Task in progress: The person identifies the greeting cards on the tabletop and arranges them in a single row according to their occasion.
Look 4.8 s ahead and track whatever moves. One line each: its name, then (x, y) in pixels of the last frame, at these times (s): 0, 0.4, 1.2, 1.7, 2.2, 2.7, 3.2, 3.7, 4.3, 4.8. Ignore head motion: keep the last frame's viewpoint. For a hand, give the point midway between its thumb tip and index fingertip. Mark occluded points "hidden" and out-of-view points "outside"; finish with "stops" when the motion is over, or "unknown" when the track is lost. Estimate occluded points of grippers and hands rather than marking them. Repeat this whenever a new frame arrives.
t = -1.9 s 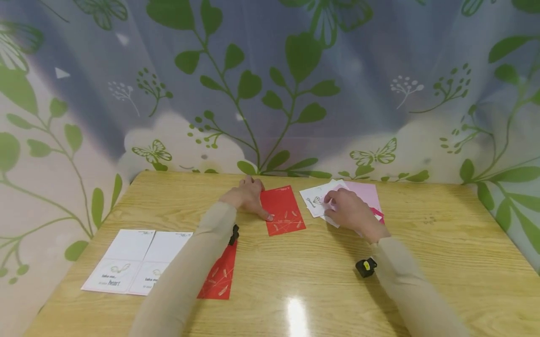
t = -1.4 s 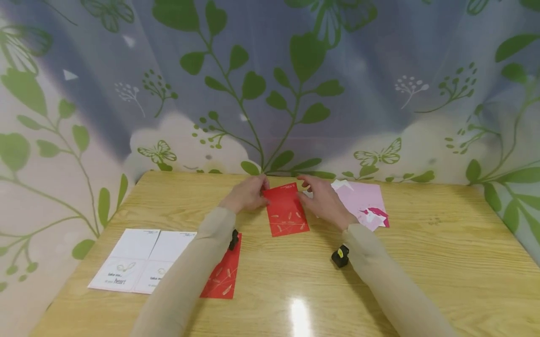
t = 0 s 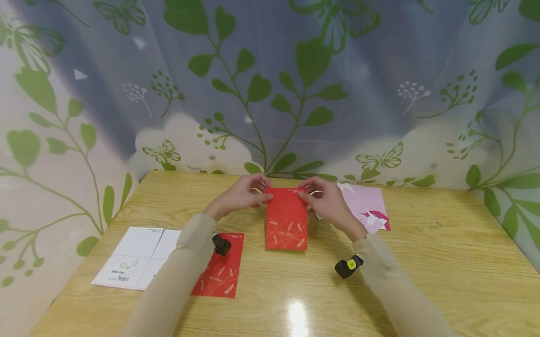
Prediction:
red card with gold pattern: (287, 219) (282, 232) (269, 257) (262, 263) stops
left hand: (272, 193) (267, 203) (257, 224) (252, 230) (251, 232) (250, 233) (250, 233) (250, 234) (271, 218) (308, 207)
right hand: (297, 191) (294, 202) (283, 225) (277, 233) (275, 235) (275, 235) (275, 235) (280, 235) (316, 220) (349, 215)

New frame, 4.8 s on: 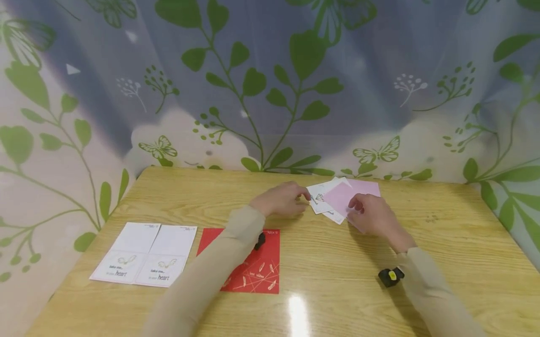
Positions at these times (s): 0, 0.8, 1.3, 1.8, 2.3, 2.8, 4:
white card with gold diamond: (321, 196) (312, 203) (313, 202) (315, 201) (319, 191) (324, 204) (319, 230)
white card with gold diamond: (334, 213) (322, 218) (320, 198) stops
pink greeting cards: (353, 196) (375, 199) (380, 201) stops
left hand: (305, 202) (290, 202) (294, 200) (293, 197) (295, 191) (304, 193) (299, 202)
right hand: (345, 210) (377, 212) (334, 208) (333, 206) (340, 186) (340, 181) (330, 201)

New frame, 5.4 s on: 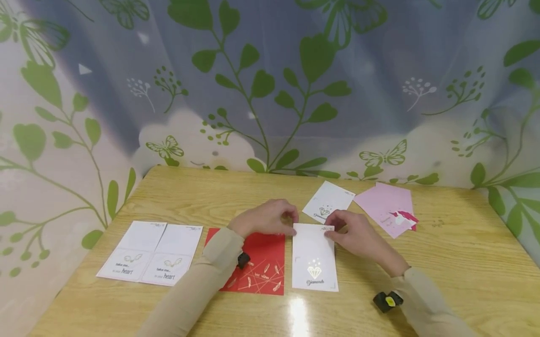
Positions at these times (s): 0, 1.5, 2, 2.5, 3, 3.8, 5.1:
left hand: (295, 227) (293, 233) (292, 234) (292, 234) (294, 228) (308, 203) (313, 192)
right hand: (324, 227) (320, 236) (321, 236) (321, 235) (325, 232) (349, 193) (348, 180)

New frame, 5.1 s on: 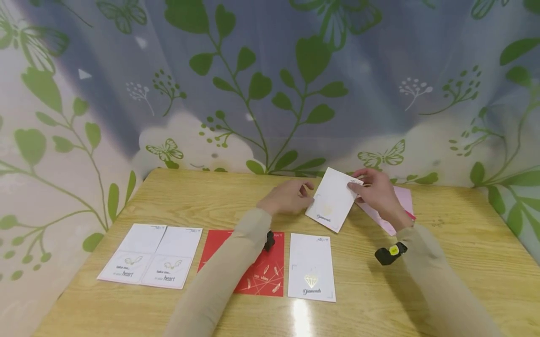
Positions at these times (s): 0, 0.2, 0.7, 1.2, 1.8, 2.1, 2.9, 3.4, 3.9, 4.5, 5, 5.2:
white card with gold diamond: (334, 199) (336, 197) (339, 206) (348, 219) (358, 230) (363, 242) (362, 265) (358, 269) stops
left hand: (312, 193) (317, 177) (325, 178) (328, 190) (335, 200) (338, 210) (337, 231) (333, 235) stops
right hand: (347, 181) (347, 175) (350, 180) (354, 189) (366, 199) (367, 208) (364, 232) (361, 237) stops

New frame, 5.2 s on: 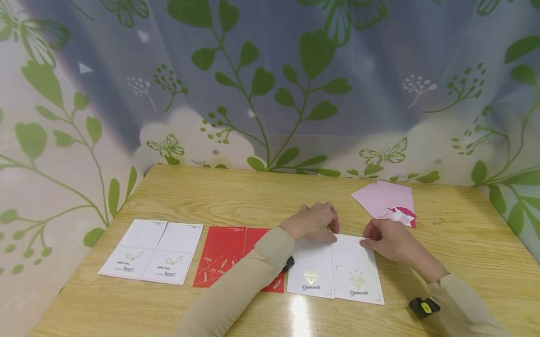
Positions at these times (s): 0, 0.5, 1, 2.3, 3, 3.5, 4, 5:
left hand: (331, 234) (332, 235) (331, 233) (306, 233) (307, 232) (308, 233) (308, 233) (340, 202)
right hand: (358, 238) (359, 238) (358, 239) (357, 238) (357, 239) (356, 239) (357, 238) (391, 208)

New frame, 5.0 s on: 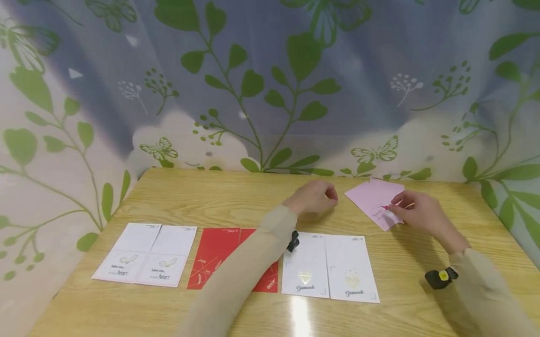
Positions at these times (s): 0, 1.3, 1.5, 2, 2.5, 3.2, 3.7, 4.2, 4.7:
left hand: (333, 201) (343, 202) (347, 198) (349, 196) (350, 196) (349, 197) (346, 194) stops
right hand: (384, 206) (374, 204) (373, 203) (373, 203) (372, 202) (375, 205) stops

